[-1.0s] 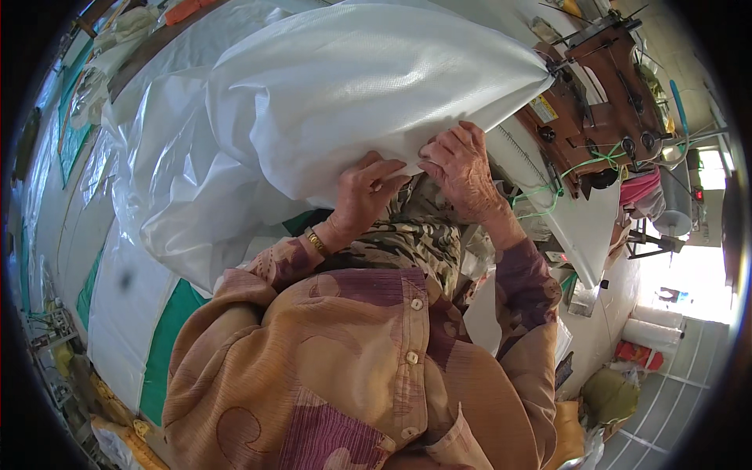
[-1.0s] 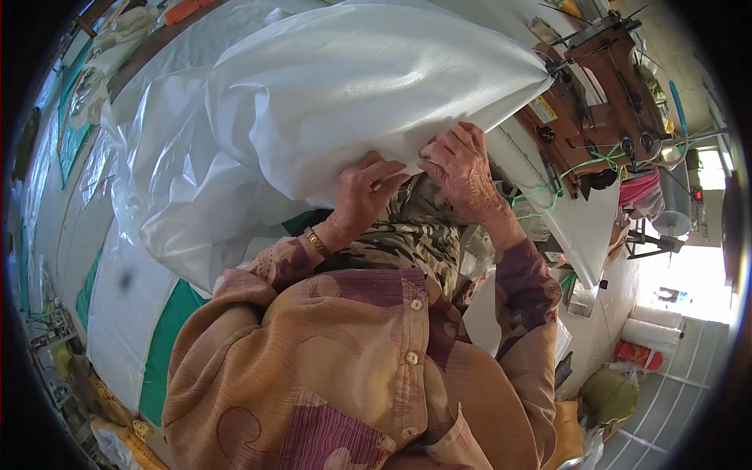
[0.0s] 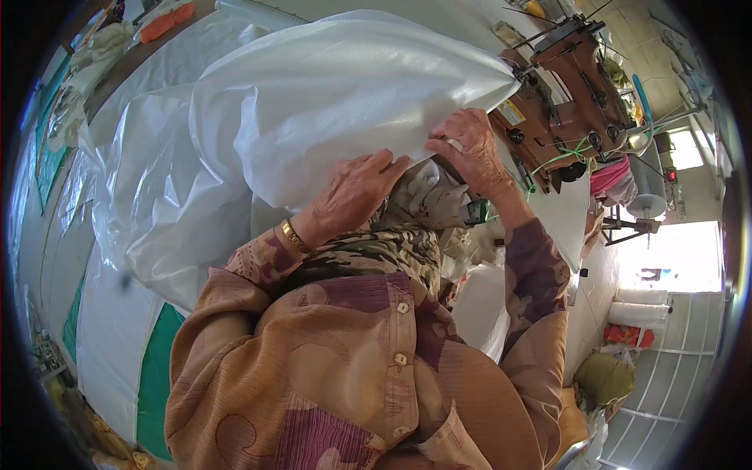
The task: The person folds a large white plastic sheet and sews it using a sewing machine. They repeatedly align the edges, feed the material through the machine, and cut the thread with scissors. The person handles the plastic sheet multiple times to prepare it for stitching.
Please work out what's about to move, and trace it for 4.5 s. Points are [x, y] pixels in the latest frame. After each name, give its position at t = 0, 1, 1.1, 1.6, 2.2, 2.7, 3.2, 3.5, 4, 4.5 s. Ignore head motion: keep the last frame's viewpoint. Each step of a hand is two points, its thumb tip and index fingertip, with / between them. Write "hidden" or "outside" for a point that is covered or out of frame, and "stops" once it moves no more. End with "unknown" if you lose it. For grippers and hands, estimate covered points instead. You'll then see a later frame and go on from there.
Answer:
large white plastic sheet: [323, 117] [372, 104] [379, 97] [393, 74] [378, 97] [369, 101] [331, 94] [337, 105] [362, 125] [320, 134]
left hand: [389, 177]/[410, 158] [408, 203]/[421, 193] [416, 194]/[426, 185] [466, 127]/[465, 124] [402, 176]/[412, 142] [221, 165]/[237, 150] [180, 91]/[194, 79] [263, 210]/[247, 214] [334, 175]/[315, 161] [274, 205]/[248, 200]
right hand: [430, 146]/[439, 138] [482, 116]/[496, 106] [483, 116]/[495, 107] [491, 118]/[499, 103] [489, 120]/[499, 112] [474, 111]/[478, 105] [388, 111]/[377, 109] [387, 111]/[368, 107] [417, 211]/[394, 204] [467, 226]/[472, 226]

